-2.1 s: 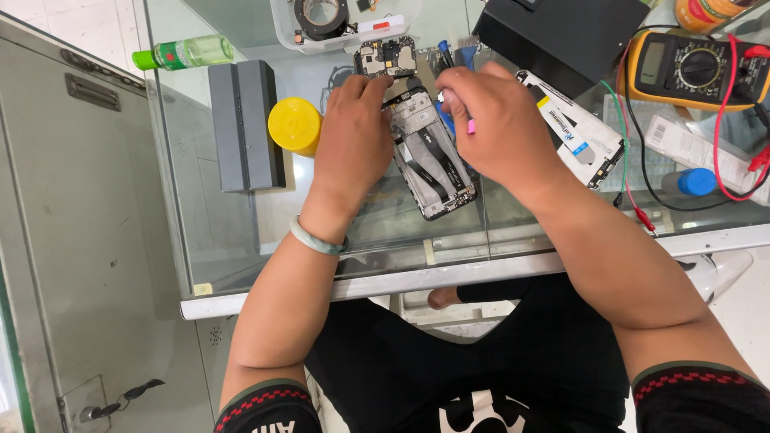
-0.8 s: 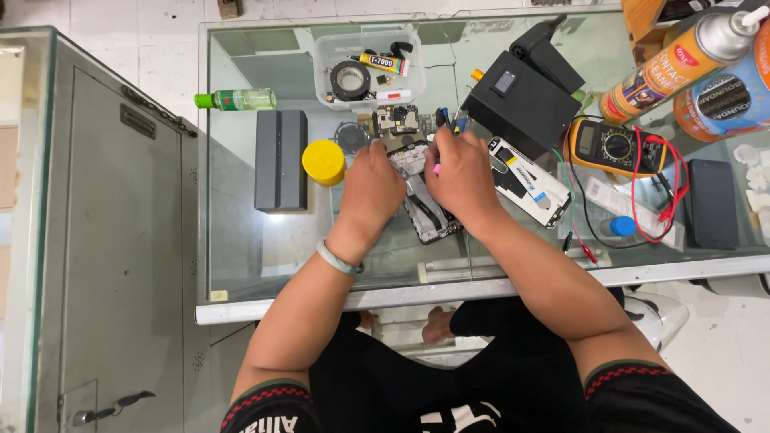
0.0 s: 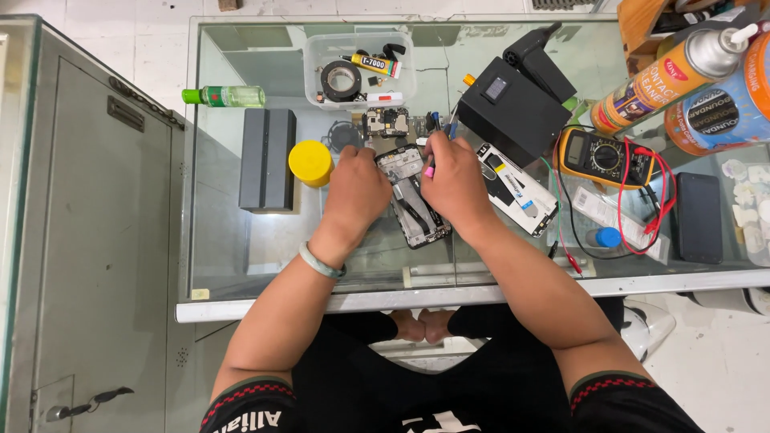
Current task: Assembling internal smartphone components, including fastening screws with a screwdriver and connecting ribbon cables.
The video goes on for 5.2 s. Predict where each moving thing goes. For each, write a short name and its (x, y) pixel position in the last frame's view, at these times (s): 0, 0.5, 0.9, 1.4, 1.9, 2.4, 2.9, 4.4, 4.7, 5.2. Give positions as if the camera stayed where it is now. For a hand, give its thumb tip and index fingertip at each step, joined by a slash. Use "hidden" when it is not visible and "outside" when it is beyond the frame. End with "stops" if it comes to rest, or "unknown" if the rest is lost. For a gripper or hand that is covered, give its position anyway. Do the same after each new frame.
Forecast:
opened smartphone chassis: (413, 197) (415, 180) (424, 157) (362, 122) (369, 128) (373, 134) (373, 134) (400, 184) (400, 184) (396, 155)
black screwdriver with pink cap: (438, 149) (469, 129) (491, 135) (488, 151) (471, 173) (463, 172) (464, 167) (459, 158) (467, 149) (446, 185)
small circuit board with black ribbon cable: (436, 221) (436, 208) (439, 189) (397, 165) (402, 171) (403, 175) (403, 174) (416, 212) (416, 213) (417, 206)
left hand: (371, 170)/(371, 160) (378, 147)/(381, 134) (396, 136)/(440, 141) (327, 128)/(391, 110) (331, 128)/(399, 116) (334, 130)/(405, 122) (332, 129)/(403, 120) (381, 158)/(373, 136) (380, 170)/(376, 135) (407, 193)/(424, 188)
right hand: (429, 161)/(428, 156) (432, 152)/(453, 139) (450, 129)/(477, 123) (512, 152)/(482, 144) (480, 163)/(468, 171) (476, 160)/(464, 167) (478, 154)/(465, 163) (472, 146)/(471, 151) (490, 131)/(476, 143) (424, 185)/(431, 190)

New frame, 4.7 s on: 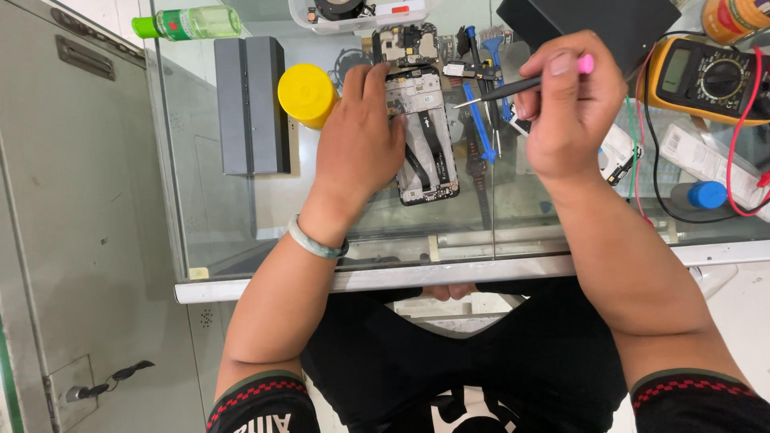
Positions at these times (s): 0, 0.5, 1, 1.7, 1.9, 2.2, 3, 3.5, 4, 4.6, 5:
opened smartphone chassis: (421, 136) (415, 101) (416, 117) (414, 153) (408, 142) (411, 133) (425, 148) stops
black screwdriver with pink cap: (520, 85) (486, 142) (461, 146) (494, 106) (482, 104) (482, 97) (473, 89) stops
small circuit board with black ribbon cable: (443, 173) (444, 172) (441, 191) (437, 135) (430, 123) (429, 117) hidden hidden hidden hidden hidden
left hand: (395, 118)/(388, 70) (430, 154)/(454, 146) (451, 181)/(450, 175) (415, 185)/(420, 123) (415, 179)/(408, 115) (436, 151)/(430, 91) (455, 109)/(467, 98) (447, 106)/(464, 101) stops
right hand: (560, 55)/(533, 75) (456, 146)/(464, 149) (442, 152)/(440, 141) (528, 76)/(509, 64) (506, 77)/(489, 62) (475, 92)/(466, 83) (453, 90)/(456, 74) (450, 91)/(454, 75) stops

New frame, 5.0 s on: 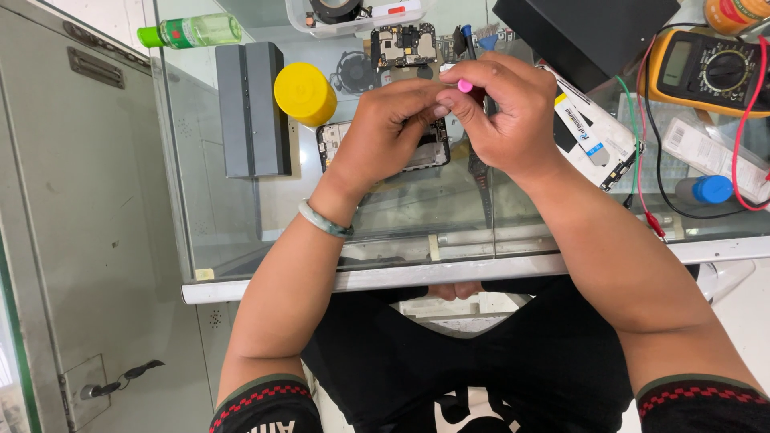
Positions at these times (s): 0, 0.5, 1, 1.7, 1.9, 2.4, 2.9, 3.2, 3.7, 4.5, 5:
black screwdriver with pink cap: (463, 88) (464, 88) (463, 90) (459, 93) (456, 87) (453, 93) (450, 100) (448, 105) (449, 101) (452, 95) (446, 102)
left hand: (442, 108)/(460, 99) (443, 108)/(460, 98) (442, 108)/(459, 99) (442, 109)/(458, 101) (440, 108)/(459, 95) (441, 108)/(455, 104) (445, 107)/(461, 84) (452, 108)/(453, 103) (446, 111)/(459, 102) (449, 113)/(453, 103) (440, 115)/(439, 120)
right hand: (442, 92)/(445, 76) (442, 91)/(445, 75) (441, 93)/(445, 78) (440, 93)/(444, 83) (445, 80)/(444, 68) (446, 87)/(435, 64) (453, 83)/(439, 61) (450, 85)/(433, 65) (454, 85)/(434, 61) (452, 88)/(432, 66) (446, 93)/(423, 78)

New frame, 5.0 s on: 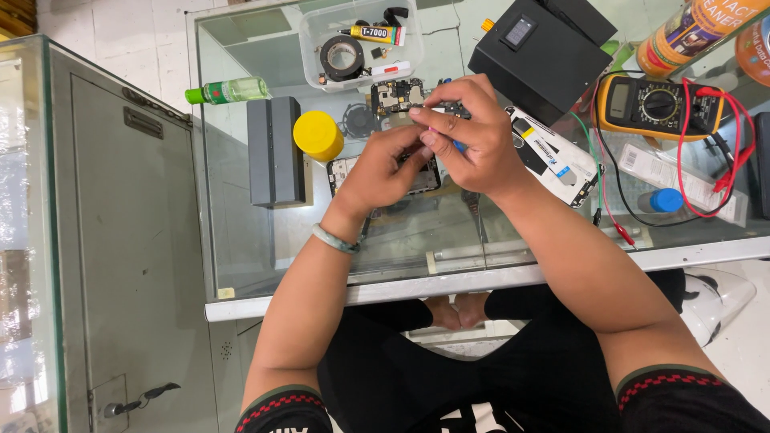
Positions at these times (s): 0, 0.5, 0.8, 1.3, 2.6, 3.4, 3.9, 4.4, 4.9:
opened smartphone chassis: (415, 180) (418, 178) (414, 179) (415, 178) (411, 179) (411, 178) (393, 182) stops
black screwdriver with pink cap: (430, 131) (427, 132) (434, 125) (431, 129) (432, 128) (435, 125) (464, 113) (464, 110) (479, 102)
left hand: (427, 144)/(427, 148) (429, 142)/(435, 121) (432, 144)/(434, 138) (422, 143)/(430, 146) (433, 144)/(430, 132) (430, 147)/(437, 133) (408, 138)/(423, 132) (429, 145)/(430, 140) (381, 152)/(381, 148)
right hand: (429, 125)/(410, 114) (423, 128)/(405, 114) (433, 119)/(413, 107) (426, 124)/(408, 111) (428, 126)/(409, 111) (433, 122)/(416, 103) (488, 85)/(473, 69) (493, 79)/(475, 67) (517, 79)/(501, 63)

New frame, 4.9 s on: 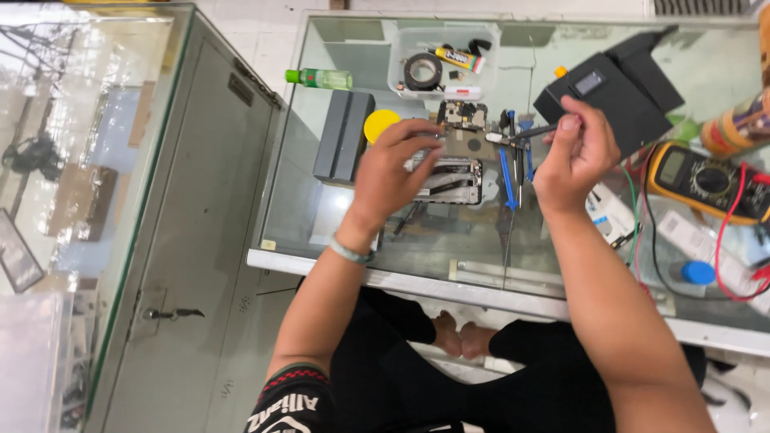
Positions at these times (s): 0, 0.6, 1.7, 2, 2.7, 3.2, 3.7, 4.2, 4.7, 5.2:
opened smartphone chassis: (440, 180) (440, 180) (440, 180) (440, 180) (440, 180) (450, 178) (450, 177) (451, 175) stops
black screwdriver with pink cap: (535, 131) (521, 139) (522, 141) (520, 149) (508, 136) (531, 140) (514, 142) stops
left hand: (437, 152)/(438, 148) (332, 134)/(334, 134) (329, 138)/(329, 125) (324, 132)/(331, 101) (453, 119)/(489, 113) (462, 164)/(472, 149) (459, 171)/(465, 156) (458, 174)/(460, 160) stops
right hand: (575, 118)/(564, 102) (552, 121)/(539, 107) (546, 123)/(533, 109) (546, 121)/(532, 110) (526, 117)/(519, 125) (561, 106)/(553, 121) (537, 115)/(531, 131) (538, 115)/(533, 132) stops

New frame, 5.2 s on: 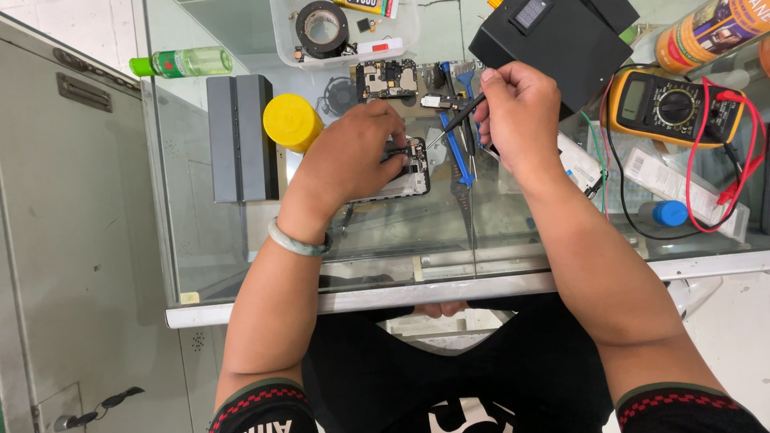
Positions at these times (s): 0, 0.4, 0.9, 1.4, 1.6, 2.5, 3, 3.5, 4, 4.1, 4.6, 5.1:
black screwdriver with pink cap: (464, 112) (469, 109) (483, 85) (492, 71) (480, 74) (475, 85) stops
small circuit board with black ribbon cable: (410, 148) (411, 144) (407, 118) (435, 134) (436, 142) (437, 144) (440, 138) (419, 109) (409, 136) (411, 135) (406, 114) (415, 121)
left hand: (401, 158)/(398, 146) (403, 150)/(403, 141) (399, 126)/(405, 115) (426, 125)/(425, 143) (426, 133)/(427, 153) (421, 136)/(423, 153) (424, 130)/(429, 142) (415, 116)/(426, 90) (396, 133)/(407, 123) (396, 133)/(407, 123) (389, 119)/(401, 102) (387, 99)/(409, 82)
right hand: (487, 74)/(481, 97) (493, 71)/(487, 92) (537, 49)/(519, 66) (540, 55)/(518, 62) (522, 61)/(503, 67) (520, 64)/(495, 72) (519, 65)/(495, 72) (522, 61)/(501, 74) (518, 63)/(499, 76) (519, 63)/(499, 76) (517, 63)/(500, 74) (513, 65)/(496, 73)

